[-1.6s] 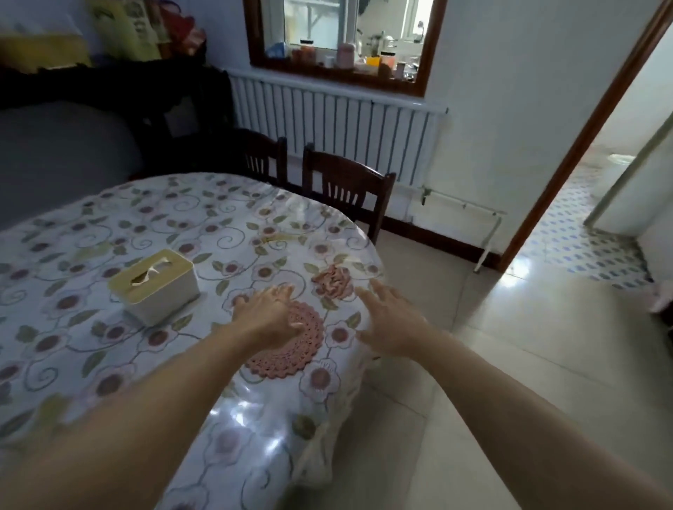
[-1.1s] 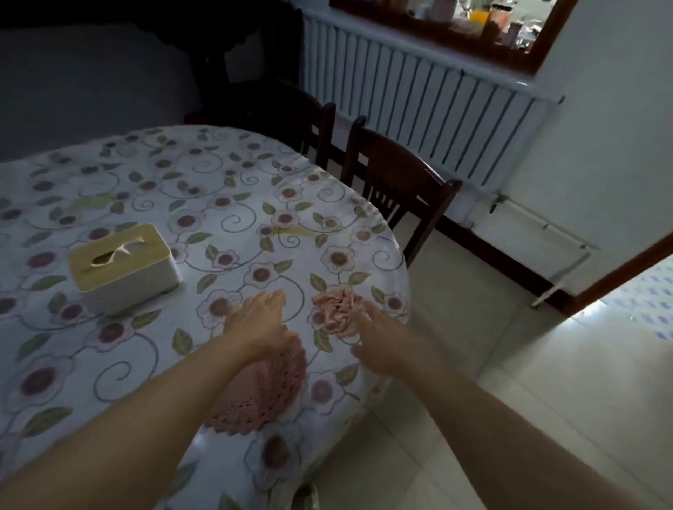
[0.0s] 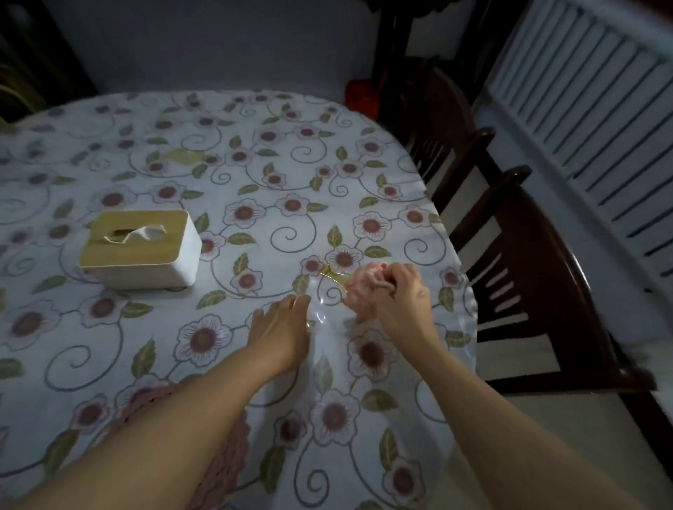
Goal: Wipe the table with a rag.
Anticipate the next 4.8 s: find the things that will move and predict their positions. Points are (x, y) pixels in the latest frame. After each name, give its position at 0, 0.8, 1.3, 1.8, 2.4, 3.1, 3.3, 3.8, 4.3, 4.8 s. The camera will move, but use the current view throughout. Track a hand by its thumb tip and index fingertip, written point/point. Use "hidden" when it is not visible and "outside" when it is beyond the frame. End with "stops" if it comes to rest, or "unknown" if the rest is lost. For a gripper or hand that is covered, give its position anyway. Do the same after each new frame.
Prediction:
pink rag: (368, 288) (353, 244) (335, 234) (383, 266) (390, 345) (353, 309) (371, 267) (334, 222) (275, 208) (258, 262)
left hand: (307, 325)/(308, 290) (292, 280)/(285, 254) (278, 294)/(275, 260) (292, 322)/(288, 291) (302, 398)/(307, 352) (321, 326)/(320, 301) (303, 306)/(302, 281) (280, 265)/(274, 247) (240, 284)/(232, 272) (219, 336)/(213, 307)
right hand: (380, 288)/(379, 290) (337, 252)/(345, 235) (324, 249)/(327, 226) (373, 275)/(370, 256) (382, 374)/(387, 333) (350, 345)/(347, 312) (364, 292)/(367, 267) (330, 232)/(329, 217) (276, 229)/(268, 202) (271, 275)/(252, 257)

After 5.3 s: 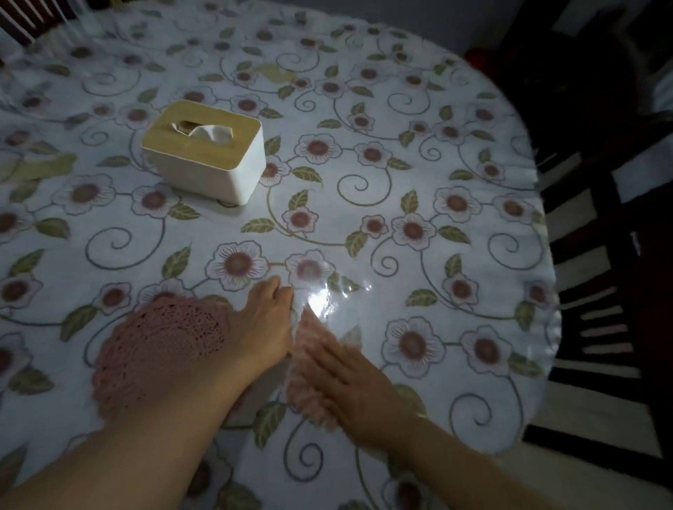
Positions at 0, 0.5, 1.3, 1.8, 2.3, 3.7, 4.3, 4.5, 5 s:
pink rag: (313, 368) (473, 364) outside (665, 113) outside outside outside outside (279, 76)
left hand: (283, 314)/(288, 288) (364, 362)/(371, 319) (604, 280)/(577, 222) (577, 128)/(546, 82) (587, 56)/(553, 29) outside (351, 16)/(328, 23) (330, 42)/(305, 51) (316, 82)/(288, 87)
right hand: (320, 394)/(303, 359) (484, 367)/(488, 354) outside outside/(653, 78) outside outside outside outside (284, 83)/(257, 79)

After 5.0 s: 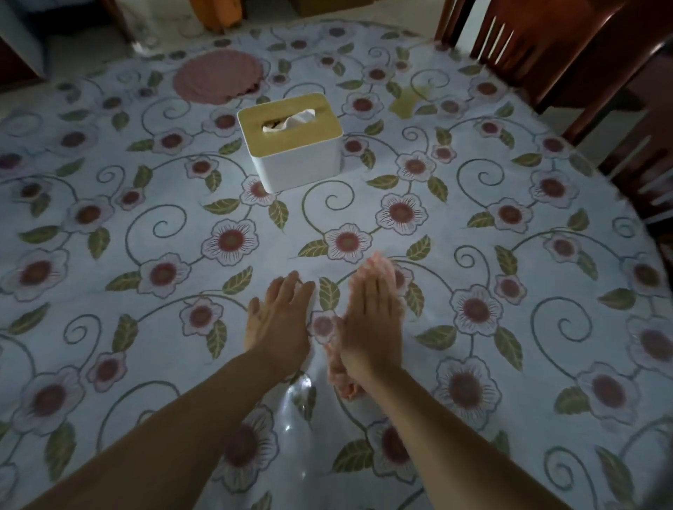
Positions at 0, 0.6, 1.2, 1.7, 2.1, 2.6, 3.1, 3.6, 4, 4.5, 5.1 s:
pink rag: (363, 315) (373, 320) (354, 471) outside outside (597, 423) (538, 311) (421, 255) (342, 235) (277, 261) (242, 397)
left hand: (295, 323)/(310, 272) (297, 328)/(306, 288) (311, 416)/(323, 378) (340, 508)/(360, 444) (360, 466)/(380, 426) (415, 368)/(424, 329) (383, 303)/(388, 274) (303, 269)/(302, 246) (214, 292)/(202, 272) (124, 377)/(120, 349) outside/(48, 477)
right hand: (346, 308)/(366, 270) (361, 312)/(359, 278) (338, 486)/(327, 441) outside outside/(473, 456) (580, 392)/(601, 384) (527, 286)/(550, 268) (416, 233)/(418, 211) (319, 224)/(325, 195) (255, 247)/(260, 222) (200, 402)/(228, 340)

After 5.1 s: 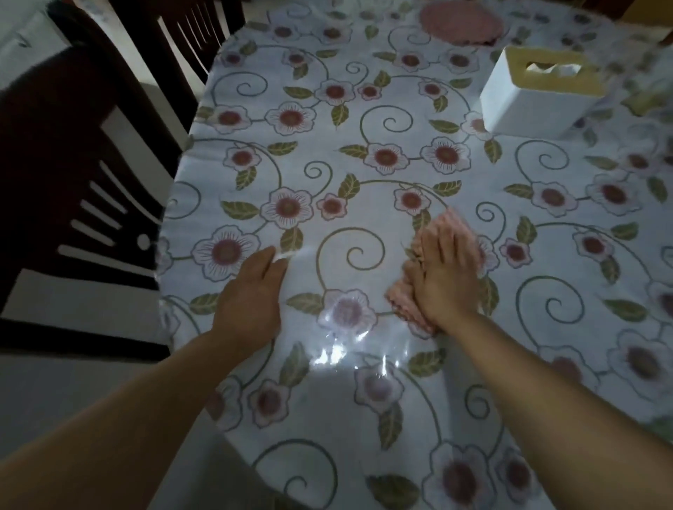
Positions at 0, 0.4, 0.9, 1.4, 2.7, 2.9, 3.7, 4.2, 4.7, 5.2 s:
pink rag: (436, 271) (322, 419) outside outside outside outside outside outside (663, 82) (643, 117)
left hand: (275, 303)/(278, 257) (278, 375)/(288, 312) (424, 417)/(435, 366) outside outside outside outside outside outside/(665, 132) outside/(668, 159)
right hand: (412, 255)/(434, 225) (304, 456)/(297, 399) (613, 509)/(613, 468) outside outside outside outside outside outside/(642, 89) (670, 136)/(644, 130)

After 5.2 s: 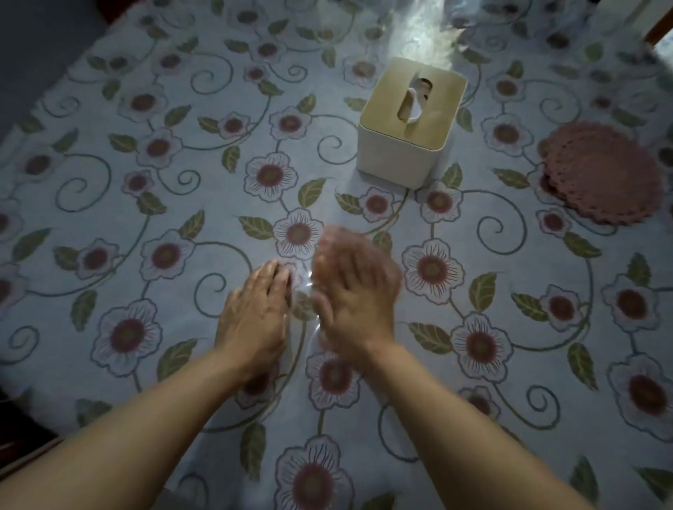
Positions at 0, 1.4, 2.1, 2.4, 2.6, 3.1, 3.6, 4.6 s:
pink rag: (354, 273) (289, 199) (154, 351) (356, 297) (289, 393) (331, 460) (446, 447) (509, 318)
left hand: (286, 304)/(282, 257) (122, 272)/(112, 236) (93, 301)/(90, 260) (160, 334)/(168, 295) (208, 363)/(212, 301) (310, 408)/(315, 351) (440, 441)/(428, 372) (497, 307)/(473, 276)
right hand: (314, 291)/(329, 244) (213, 201)/(239, 165) (80, 387)/(70, 340) (290, 301)/(325, 257) (247, 463)/(240, 391) outside/(325, 500) outside/(451, 484) (570, 347)/(529, 302)

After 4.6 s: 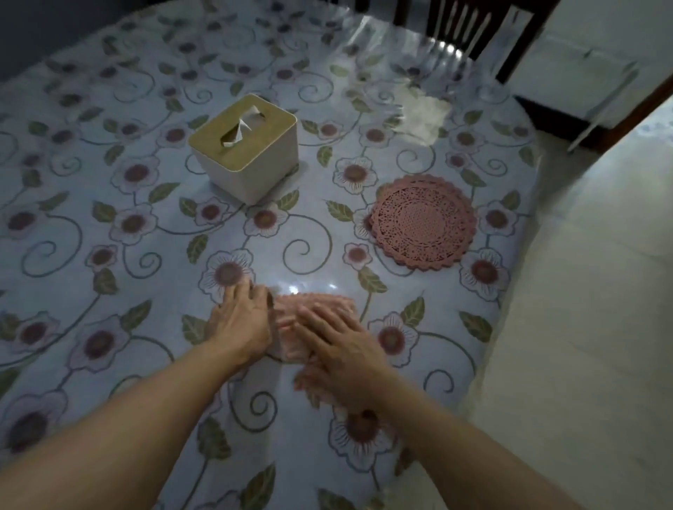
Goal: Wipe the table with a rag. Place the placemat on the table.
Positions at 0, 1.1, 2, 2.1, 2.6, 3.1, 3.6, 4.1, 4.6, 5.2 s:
pink rag: (310, 336) (356, 272) (468, 149) stops
round pink lace placemat: (423, 221) (423, 221) (421, 220) (419, 223) (426, 233) (420, 216) (384, 225) (367, 186) (363, 200) (323, 237)
left hand: (264, 316)/(261, 287) (293, 232)/(283, 218) (409, 212)/(379, 203) (409, 217)/(374, 204) (410, 233)/(375, 225) (400, 220)/(365, 220) (363, 223)/(349, 227) (343, 190)/(340, 172) (336, 206)/(297, 200) (297, 264)/(300, 251)
right hand: (299, 362)/(297, 318) (348, 229)/(335, 214) (455, 180)/(445, 168) (448, 191)/(444, 173) (437, 209)/(438, 183) (440, 173)/(420, 165) (414, 169)/(390, 158) (404, 134)/(393, 101) (435, 179)/(398, 72) (380, 178)/(339, 110)

